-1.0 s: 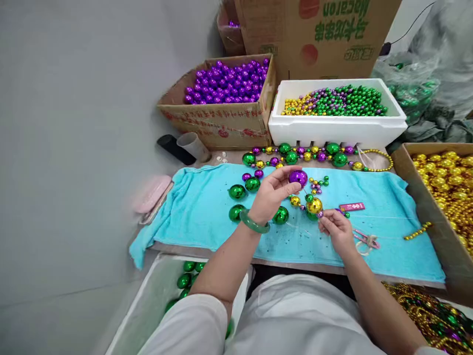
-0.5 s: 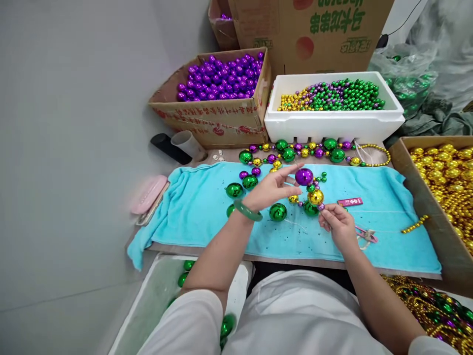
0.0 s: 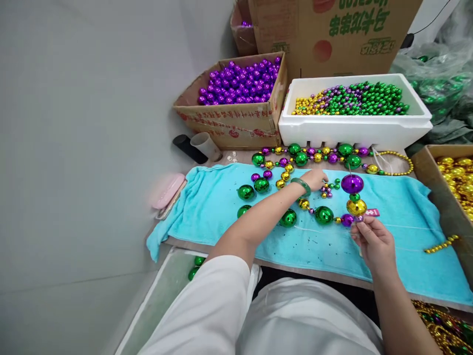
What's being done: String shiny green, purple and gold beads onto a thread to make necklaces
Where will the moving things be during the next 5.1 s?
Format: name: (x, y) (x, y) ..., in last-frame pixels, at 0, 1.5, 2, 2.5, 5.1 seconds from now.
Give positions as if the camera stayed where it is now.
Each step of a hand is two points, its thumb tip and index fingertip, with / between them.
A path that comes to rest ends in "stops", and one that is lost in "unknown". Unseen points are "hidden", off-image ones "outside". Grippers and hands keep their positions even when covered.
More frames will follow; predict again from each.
long beading needle with thread: (350, 170) (319, 207) (315, 207) (326, 228) hidden
medium purple bead: (353, 184) (312, 195) (311, 234) (316, 250) (288, 216)
medium gold bead: (356, 206) (325, 218) (312, 256) hidden hidden
small gold bead: hidden (307, 185) (319, 211) (330, 235) (302, 227)
large green bead: (288, 218) (288, 218) hidden hidden (260, 207)
left hand: (324, 185)/(329, 184) (306, 182)/(305, 181) (315, 180)/(315, 180) (326, 242)/(329, 234) (258, 207)/(261, 193)
right hand: (359, 223)/(359, 221) (329, 233)/(331, 225) (315, 224)/(315, 219) (333, 226)/(334, 226) unknown

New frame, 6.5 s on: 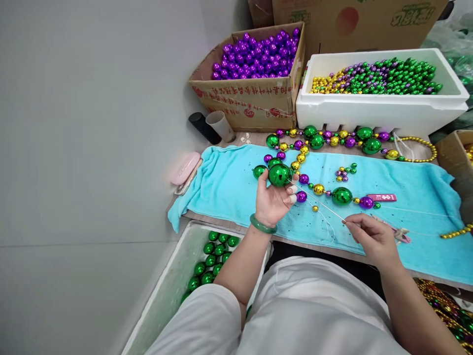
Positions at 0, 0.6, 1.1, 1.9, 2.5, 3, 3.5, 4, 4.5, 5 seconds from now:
long beading needle with thread: (331, 211) (330, 210) (366, 180) (435, 164) (360, 180) (340, 172) (351, 174) (387, 162) (344, 174) (331, 176)
large green bead: (279, 176) (308, 189) (370, 203) (425, 192) (372, 196) (361, 197) (365, 195) (395, 194) (361, 198) (352, 198)
small light purple bead: hidden hidden hidden hidden (337, 152) (331, 152) (356, 181) (391, 179) (352, 185) (341, 186)
medium gold bead: hidden hidden hidden hidden hidden hidden (303, 160) (310, 156) (317, 151) (322, 152)
left hand: (268, 169)/(291, 175) (309, 190)/(309, 179) (329, 192)/(330, 186) (338, 164)/(336, 166) (336, 150)/(340, 148) (328, 150)/(331, 150) (358, 179)/(357, 171) (303, 160)/(300, 158) (315, 148)/(317, 147) (315, 148)/(322, 150)
right hand: (348, 225)/(344, 227) (339, 219)/(336, 220) (372, 213)/(370, 215) (422, 206)/(423, 207) (383, 209)/(380, 212) (372, 209)/(369, 214) (372, 204)/(371, 208) (399, 206)/(399, 207) (371, 208)/(369, 210) (363, 210)/(362, 213)

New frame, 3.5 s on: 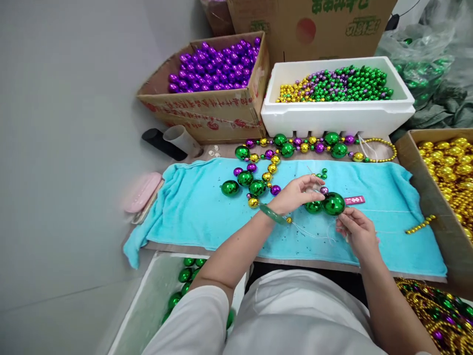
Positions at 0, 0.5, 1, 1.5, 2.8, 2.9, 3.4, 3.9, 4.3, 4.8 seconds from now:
long beading needle with thread: (319, 184) (350, 170) (312, 185) (301, 188) (333, 216) (333, 216) (350, 156) (313, 172) (303, 172) (300, 173)
large green bead: (333, 204) (360, 201) (330, 208) (322, 209) (325, 207) (326, 207) (356, 198) (338, 204) (330, 205) (328, 206)
small light purple bead: (324, 191) (355, 187) (321, 195) (311, 198) (317, 196) (318, 195) (355, 184) (328, 190) (319, 193) (317, 193)
medium gold bead: (267, 177) (274, 172) (280, 167) (283, 169) (312, 186) (313, 184) (352, 171) (323, 179) (312, 182) (309, 184)
small green bead: hidden hidden hidden hidden hidden hidden hidden (309, 160) (297, 162) (294, 164)
left hand: (322, 192)/(322, 183) (274, 173)/(271, 170) (279, 162)/(283, 160) (278, 163)/(285, 165) (307, 187)/(309, 176) (309, 191)/(313, 176) (327, 172)/(328, 170) (306, 159)/(312, 156) (294, 164)/(297, 156) (293, 166)/(294, 158)
right hand: (340, 214)/(340, 217) (364, 214)/(365, 214) (339, 218)/(339, 220) (332, 221)/(333, 223) (331, 217)/(332, 219) (333, 216)/(334, 218) (360, 211)/(361, 213) (346, 215)/(346, 218) (338, 216)/(338, 220) (337, 218)/(337, 221)

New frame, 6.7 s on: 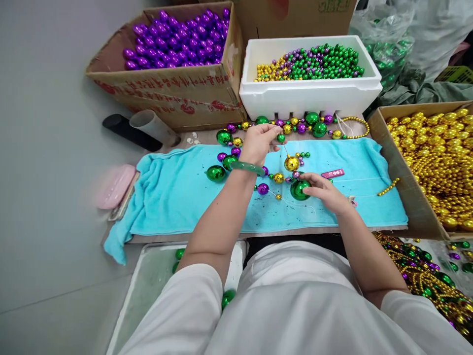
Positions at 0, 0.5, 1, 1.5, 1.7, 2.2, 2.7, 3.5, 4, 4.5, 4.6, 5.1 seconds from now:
long beading needle with thread: (285, 149) (297, 159) (320, 148) (324, 150) (321, 153) (318, 161) (356, 137) (336, 156) (299, 182) (290, 183) stops
large green bead: (300, 189) (298, 197) (293, 208) (287, 208) (289, 208) (286, 207) (273, 201) (256, 192) stops
small light purple bead: (296, 175) hidden hidden hidden hidden hidden hidden (267, 193) stops
medium gold bead: (292, 164) (298, 181) (296, 192) (287, 192) (289, 192) (291, 192) (275, 195) stops
small green bead: (281, 138) hidden hidden hidden hidden hidden (286, 198) stops
medium purple bead: hidden hidden (233, 153) (233, 153) (233, 153) (233, 153) (233, 153) (240, 145) (244, 141) (256, 145) (257, 145) (265, 153)
left hand: (283, 128)/(280, 133) (299, 141)/(300, 145) (312, 175)/(309, 164) (303, 173)/(302, 177) (304, 172)/(302, 175) (304, 175)/(304, 178) (298, 210)/(296, 192) (240, 156)/(239, 152) (241, 138)/(247, 138) (248, 142)/(258, 144) (250, 142)/(259, 144) (268, 157)/(261, 152)
right hand: (303, 191)/(298, 180) (300, 169)/(297, 165) (308, 160)/(307, 162) (312, 159)/(309, 161) (303, 167)/(305, 171) (308, 167)/(308, 167) (351, 158)/(344, 157) (333, 182)/(332, 180) (309, 194)/(305, 194) (305, 196)/(301, 198) stops

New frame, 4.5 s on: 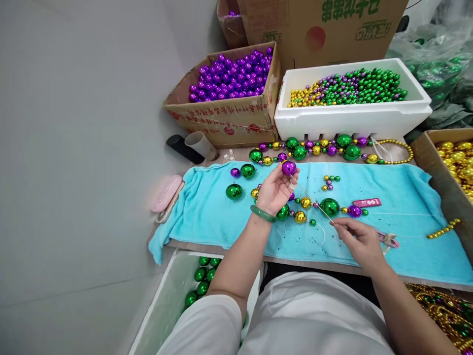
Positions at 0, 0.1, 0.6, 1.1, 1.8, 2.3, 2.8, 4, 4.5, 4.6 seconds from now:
long beading needle with thread: (320, 208) (318, 205) (322, 206) (319, 207) (324, 204) (344, 178) (339, 190) (325, 178) (305, 189) (306, 190)
medium purple bead: (289, 169) (290, 169) (299, 180) (297, 182) (309, 181) (351, 201) (350, 207) (341, 206) (329, 214) (329, 214)
small gold bead: hidden hidden hidden hidden hidden (325, 187) (319, 171) (334, 193) (318, 204) (318, 204)
large green bead: (248, 171) (248, 171) (248, 171) (248, 171) (248, 171) (248, 171) (248, 171) (251, 169) (284, 168) (285, 167)
left hand: (281, 164)/(290, 166) (283, 164)/(291, 166) (302, 183)/(293, 175) (299, 188)/(291, 177) (309, 189)/(303, 174) (323, 189)/(324, 186) (319, 169)/(324, 168) (259, 172)/(254, 166) (275, 157)/(286, 163) (277, 158)/(290, 164)
right hand: (337, 226)/(331, 227) (337, 226)/(331, 226) (334, 225)/(331, 225) (333, 224)/(329, 224) (338, 220)/(334, 222) (355, 213)/(353, 214) (356, 219)/(353, 220) (348, 217)/(344, 218) (339, 224)/(335, 227) (339, 225)/(335, 227)

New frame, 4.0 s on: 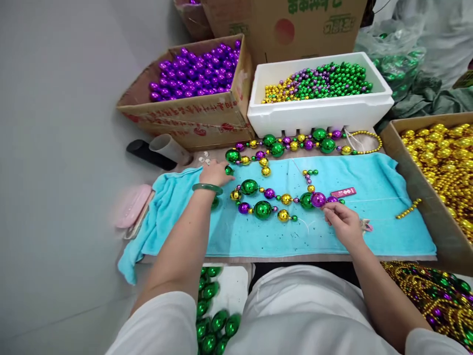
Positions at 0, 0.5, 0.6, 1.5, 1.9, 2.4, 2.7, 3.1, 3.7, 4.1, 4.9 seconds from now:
long beading needle with thread: (302, 175) (283, 187) (284, 188) (298, 192) (301, 193) (306, 166) (329, 160) (343, 149) (320, 159) (291, 174) (308, 195)
medium purple bead: (319, 200) (307, 209) (307, 209) (311, 206) (312, 206) (322, 204) (339, 200) (355, 194) (344, 196) (321, 205) (319, 206)
small gold bead: (311, 188) (297, 200) (297, 200) (303, 197) (305, 198) (318, 197) (337, 191) (352, 183) (339, 186) (313, 196) (311, 197)
large green bead: (228, 172) (258, 168) (259, 167) (283, 179) (287, 179) (310, 186) (330, 176) (346, 167) (330, 171) (300, 186) (298, 185)
small light purple bead: hidden hidden hidden hidden hidden hidden hidden hidden (307, 173) (286, 163) (288, 173)
left hand: (237, 174)/(230, 168) (247, 158)/(261, 163) (249, 158)/(265, 163) (281, 184)/(282, 166) (284, 184)/(289, 166) (312, 207)/(316, 186) (296, 189)/(301, 186) (298, 172)/(299, 172) (307, 173)/(309, 170) (283, 160)/(289, 158) (289, 176)/(284, 157)
right hand: (325, 210)/(322, 211) (317, 218)/(315, 221) (317, 219)/(314, 221) (319, 215)/(316, 216) (320, 215)/(317, 217) (324, 210)/(324, 211) (341, 207)/(339, 207) (355, 201)/(354, 202) (348, 205)/(345, 205) (329, 212)/(328, 213) (325, 213)/(325, 209)

